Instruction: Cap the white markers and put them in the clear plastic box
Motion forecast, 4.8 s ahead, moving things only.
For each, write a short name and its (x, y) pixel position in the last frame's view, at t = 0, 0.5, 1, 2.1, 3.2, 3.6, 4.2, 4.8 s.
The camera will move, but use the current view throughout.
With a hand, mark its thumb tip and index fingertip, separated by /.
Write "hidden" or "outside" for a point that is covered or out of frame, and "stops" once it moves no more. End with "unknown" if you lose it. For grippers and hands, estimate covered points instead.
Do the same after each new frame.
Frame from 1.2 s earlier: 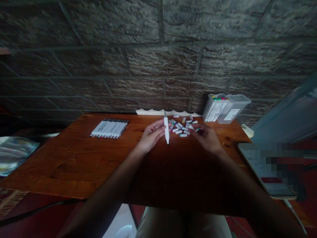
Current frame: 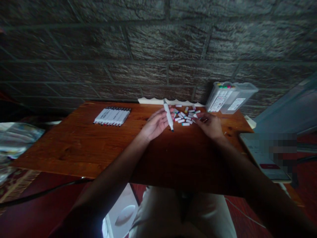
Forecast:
white dual-tip marker: (168, 116) (168, 114) (168, 116) (180, 119) (208, 107) (208, 109) (202, 114) (198, 117)
white marker cap with teal end: hidden hidden hidden (186, 119) (183, 115) (181, 116) stops
left hand: (167, 113)/(171, 107) (167, 113)/(168, 107) (170, 115)/(170, 109) (179, 121)/(176, 114) (181, 120)/(183, 113) (181, 121)/(181, 114) (182, 120)/(184, 116) (181, 120)/(183, 115)
right hand: (194, 118)/(196, 117) (194, 110)/(195, 110) (183, 107)/(184, 109) (181, 125)/(186, 125) (205, 107)/(204, 108) (207, 106)/(203, 112) (199, 113)/(197, 116) (194, 120)/(194, 122)

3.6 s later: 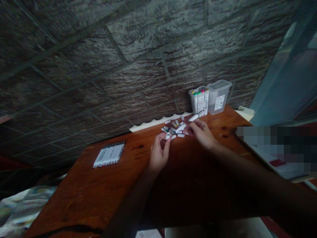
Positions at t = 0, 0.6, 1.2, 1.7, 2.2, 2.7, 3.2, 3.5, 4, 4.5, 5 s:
white dual-tip marker: (188, 122) (185, 130) (183, 133) (189, 124) (188, 126) (186, 128) (186, 127) (185, 128) (185, 126) stops
white marker cap with teal end: (168, 136) (166, 140) (166, 138) (169, 141) stops
left hand: (170, 141)/(167, 134) (170, 141)/(171, 136) (169, 141)/(170, 135) (173, 144)/(173, 139) stops
right hand: (185, 121)/(186, 126) (181, 130)/(181, 133) (180, 138)/(181, 140) (187, 122)/(188, 129) (184, 125)/(187, 131) (183, 127)/(186, 135) (184, 125)/(186, 130) (183, 126)/(182, 127) (183, 124)/(184, 125) stops

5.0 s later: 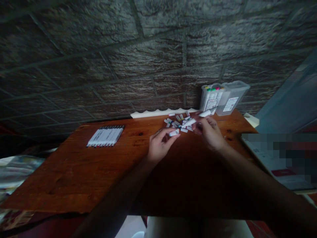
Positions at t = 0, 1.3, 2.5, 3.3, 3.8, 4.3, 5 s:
white dual-tip marker: (197, 119) (190, 123) (193, 127) (193, 129) (189, 133) (181, 143) (183, 136)
white marker cap with teal end: (173, 133) (173, 131) (177, 131) (178, 135) (173, 139) (165, 149) (168, 141)
left hand: (178, 136)/(176, 131) (177, 135)/(176, 128) (167, 127)/(171, 143) (175, 131)/(173, 145) (161, 122)/(168, 139) (149, 125)/(159, 137) (153, 121)/(162, 133)
right hand: (195, 116)/(194, 120) (183, 126)/(183, 127) (192, 117)/(198, 132) (191, 119)/(195, 130) (186, 123)/(189, 132) (176, 136)/(177, 143) (179, 130)/(180, 136)

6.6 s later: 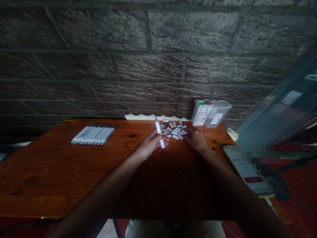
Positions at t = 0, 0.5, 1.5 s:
white dual-tip marker: (159, 133) (165, 134) (167, 140)
white marker cap with teal end: hidden (185, 129) (177, 138)
left hand: (165, 137)/(167, 131) (169, 136)/(169, 141) (171, 143)/(172, 141)
right hand: (184, 135)/(183, 131) (182, 130)/(184, 127) (179, 132)/(175, 136)

